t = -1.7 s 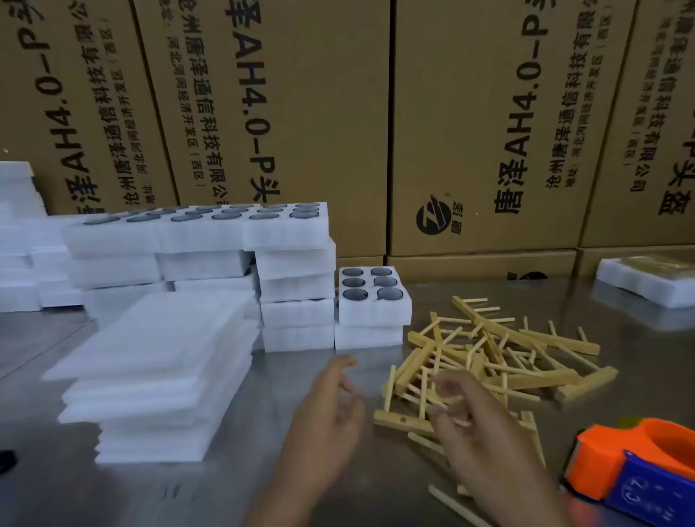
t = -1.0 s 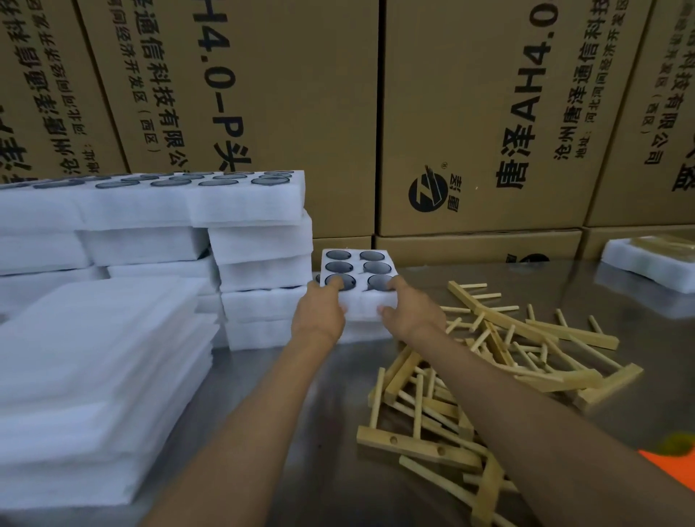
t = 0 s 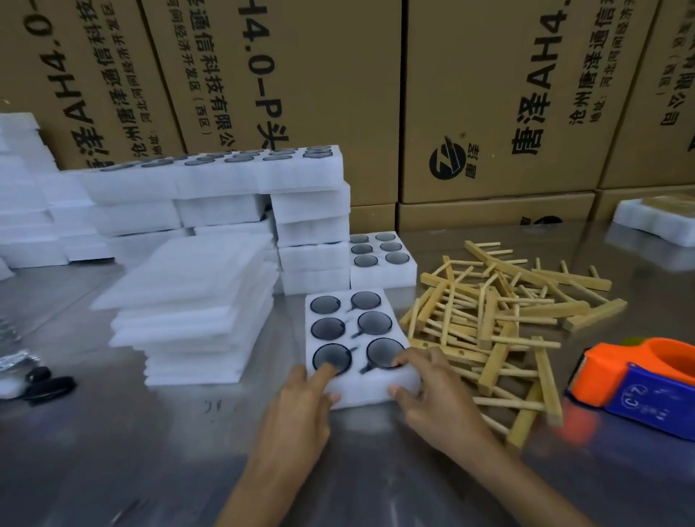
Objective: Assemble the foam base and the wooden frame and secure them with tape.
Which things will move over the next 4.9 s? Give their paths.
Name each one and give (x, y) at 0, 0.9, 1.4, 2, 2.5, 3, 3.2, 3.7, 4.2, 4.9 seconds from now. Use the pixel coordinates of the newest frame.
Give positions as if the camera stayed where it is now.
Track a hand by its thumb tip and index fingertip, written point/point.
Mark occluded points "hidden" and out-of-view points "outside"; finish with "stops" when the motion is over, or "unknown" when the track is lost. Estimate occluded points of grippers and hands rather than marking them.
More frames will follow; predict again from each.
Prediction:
white foam tray with six cups: (356, 343) (392, 342) (425, 417) stops
thin white foam sheet: (185, 269) (185, 269) (194, 272) (355, 293) (416, 319) (405, 327) (395, 327) stops
wooden frame with three pegs: hidden hidden hidden hidden hidden hidden (488, 335) (475, 242) (395, 301) (380, 306)
left hand: (332, 388)/(336, 367) (247, 283)/(230, 254) (235, 289)/(226, 257) (396, 304)/(400, 292) (444, 341)/(433, 326) (385, 330)/(362, 311) (388, 330)/(363, 313) (379, 321)/(365, 315) (369, 295)/(374, 329) (364, 303)/(357, 306)
right hand: (389, 387)/(390, 365) (422, 386)/(423, 358) (421, 386)/(422, 356) (424, 390)/(425, 356) (459, 382)/(453, 337) (460, 379)/(446, 337) (465, 348)/(453, 332) (455, 244)/(468, 242) (369, 335)/(391, 346) (428, 335)/(421, 318)

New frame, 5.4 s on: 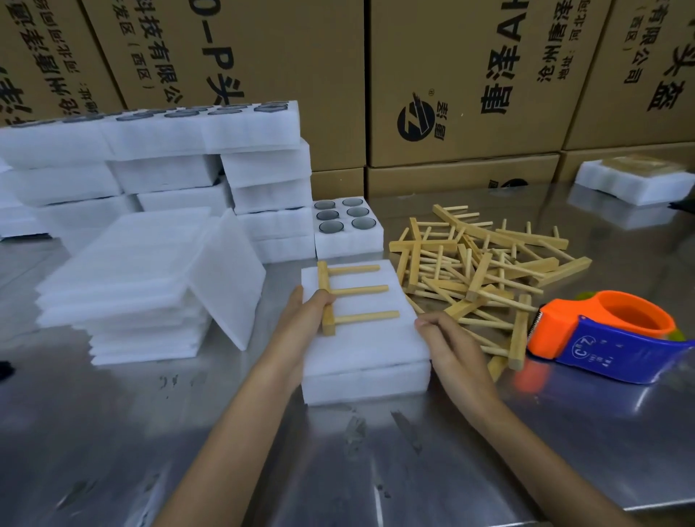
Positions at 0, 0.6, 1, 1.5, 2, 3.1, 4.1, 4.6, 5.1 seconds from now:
wooden frame with three pegs: (505, 328) (505, 328) (505, 328) (532, 341) (543, 362) stops
orange and blue tape dispenser: (606, 335) (592, 336) (620, 323) (593, 239) (539, 225) (449, 265) (523, 276) (496, 277) (505, 265)
left hand: (332, 294)/(313, 287) (319, 281)/(302, 260) (418, 291)/(430, 271) (515, 320)/(517, 317) (466, 233)/(492, 202) (378, 235)/(390, 251) (326, 165)/(330, 178) (382, 146)/(366, 132) (373, 184)/(366, 177)
right hand: (420, 320)/(410, 328) (604, 297)/(611, 309) (657, 276)/(655, 305) (642, 173)/(629, 214) (584, 152)/(575, 202) (435, 193)/(445, 231) (484, 213)/(477, 232) (487, 223)/(488, 248) (521, 204)/(514, 227)

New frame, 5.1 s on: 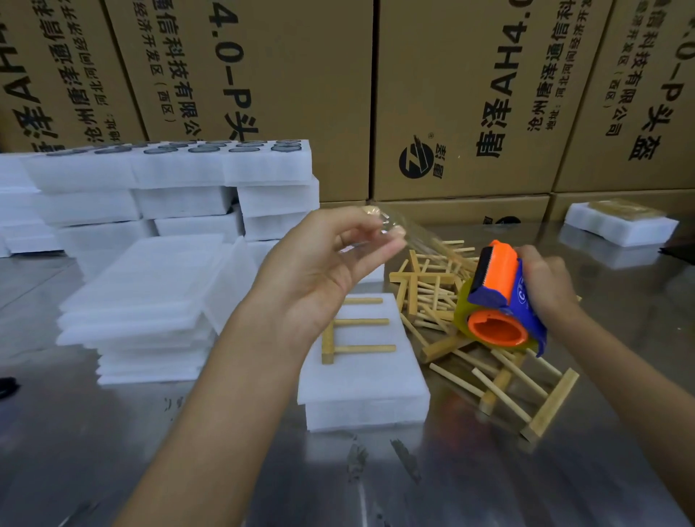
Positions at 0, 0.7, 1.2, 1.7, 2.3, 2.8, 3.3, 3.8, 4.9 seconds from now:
orange and blue tape dispenser: (500, 301) (542, 323) (506, 315) (496, 323) (489, 322) (500, 320) (553, 334) (550, 333) (534, 333)
left hand: (384, 228)/(378, 222) (254, 274)/(251, 282) (240, 302)/(232, 309) (298, 361)/(296, 354) (314, 369)/(291, 315) (428, 293)/(432, 302) (438, 307)/(419, 335) (484, 317)/(482, 329) (473, 322)/(473, 322)
right hand: (514, 246)/(507, 265) (510, 267)/(512, 276) (461, 259)/(489, 285) (451, 277)/(480, 284) (447, 275)/(478, 285) (452, 271)/(481, 283) (504, 285)/(526, 295) (505, 282)/(536, 299) (494, 302)/(510, 292)

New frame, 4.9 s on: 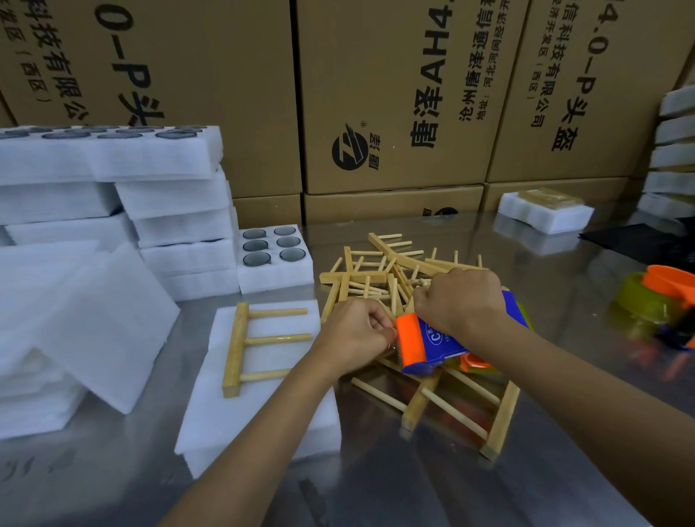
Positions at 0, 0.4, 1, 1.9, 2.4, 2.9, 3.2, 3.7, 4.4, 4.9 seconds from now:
white foam tray with six cups: (304, 437) (304, 437) (304, 437) (304, 437) (304, 437) (304, 437) (304, 437) (304, 437) (273, 397) (322, 314)
thin white foam sheet: (258, 372) (258, 372) (258, 372) (258, 372) (258, 372) (258, 372) (258, 372) (258, 372) (251, 338) (309, 258)
wooden frame with three pegs: (257, 344) (257, 344) (257, 344) (257, 344) (257, 344) (257, 344) (257, 344) (257, 344) (230, 314) (293, 234)
orange and blue tape dispenser: (456, 337) (461, 332) (523, 315) (544, 338) (551, 340) stops
left hand: (396, 328)/(395, 329) (395, 315)/(391, 319) (374, 302)/(385, 316) (375, 301)/(384, 319) (373, 297)/(383, 315) (358, 287)/(370, 293) (273, 277)/(293, 267) (235, 336)/(244, 363) (204, 326)/(228, 322) (277, 240)/(273, 242)
right hand: (418, 304)/(435, 291) (429, 300)/(447, 295) (532, 260)/(544, 307) (540, 303)/(564, 306) (369, 305)/(374, 308) (384, 350)/(377, 328) (349, 342)/(371, 346) (326, 353)/(351, 343) (313, 307)/(296, 318) (365, 236)/(348, 254)

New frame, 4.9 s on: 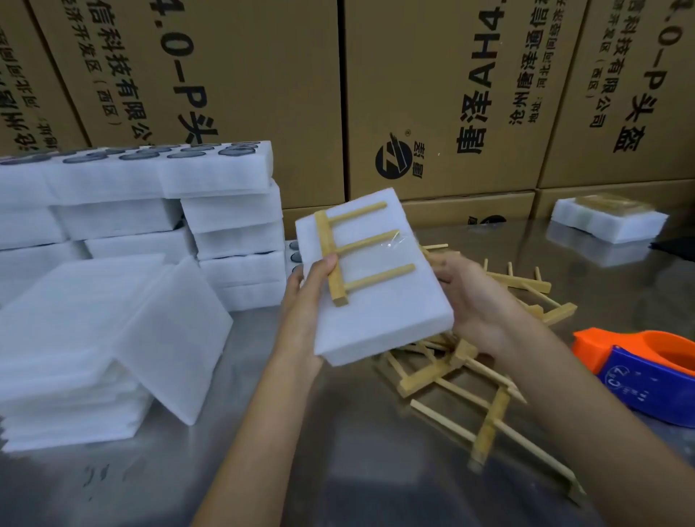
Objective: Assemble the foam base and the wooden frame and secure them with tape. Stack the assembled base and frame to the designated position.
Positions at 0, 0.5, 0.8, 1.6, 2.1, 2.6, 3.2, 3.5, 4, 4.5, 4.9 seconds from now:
white foam tray with six cups: (382, 331) (400, 210) (386, 226) (392, 245) stops
white foam tray with six cups: (293, 256) (293, 256) (293, 256) (293, 256) (293, 256) (293, 256) (295, 256) (282, 263) (224, 466) outside outside
thin white foam sheet: (371, 274) (410, 184) (393, 208) (390, 227) stops
thin white foam sheet: (174, 337) (174, 337) (174, 337) (174, 337) (174, 337) (174, 337) (174, 337) (174, 337) (174, 337) (183, 323) (175, 304)
wooden frame with three pegs: (353, 249) (419, 176) (395, 200) (385, 221) stops
left hand: (339, 255)/(330, 256) (336, 272)/(338, 266) (341, 279)/(346, 275) (343, 280)/(346, 274) (344, 285)/(347, 277) (294, 339)/(304, 324) (269, 327)/(281, 318) (260, 319)/(273, 314) (222, 372)/(235, 360) (185, 383)/(171, 389) (204, 371)/(202, 379)
right hand: (429, 251)/(407, 268) (429, 187)/(421, 202) (400, 202)/(405, 216) (417, 243)/(428, 253) (397, 270)/(407, 275) (333, 306)/(324, 277) (318, 281)/(317, 263) (312, 291)/(306, 264) (275, 505)/(267, 462) (280, 484)/(272, 438) (309, 423)/(302, 384)

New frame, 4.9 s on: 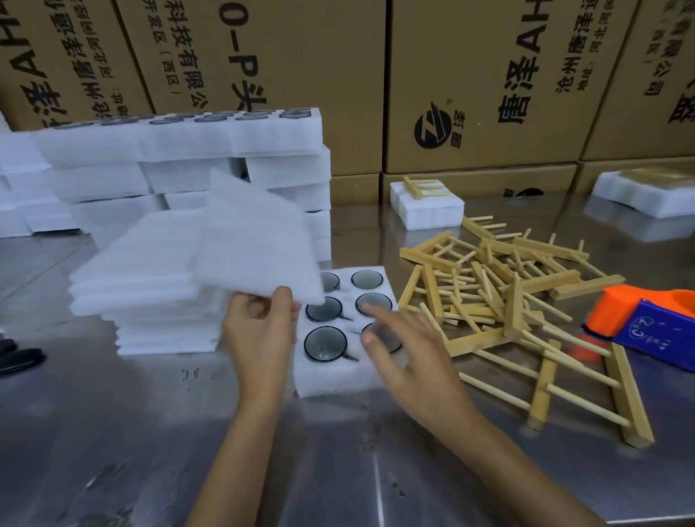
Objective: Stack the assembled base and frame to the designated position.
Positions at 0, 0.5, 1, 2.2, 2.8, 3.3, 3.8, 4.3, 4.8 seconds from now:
thin white foam sheet: (256, 239) (348, 312) (350, 321) stops
wooden frame with three pegs: (606, 386) (606, 386) (606, 386) (563, 370) (355, 272) (338, 300) stops
orange and blue tape dispenser: (647, 323) (647, 323) (647, 323) (647, 323) (647, 323) (647, 323) (647, 323) (665, 323) (657, 327)
left hand: (281, 292)/(280, 298) (340, 296)/(350, 322) (474, 324)/(475, 325) (526, 375)/(543, 371) (366, 250)/(358, 224) (318, 269)/(306, 256) (324, 266)/(314, 255) (430, 251)/(428, 234) (541, 303)/(536, 272)
right hand: (366, 335)/(359, 309) (386, 317)/(393, 310) (490, 308)/(484, 299) (537, 303)/(523, 312) (387, 264)/(379, 280) (366, 280)/(375, 285) (370, 291)/(381, 278) (647, 283)/(670, 291) (694, 279)/outside

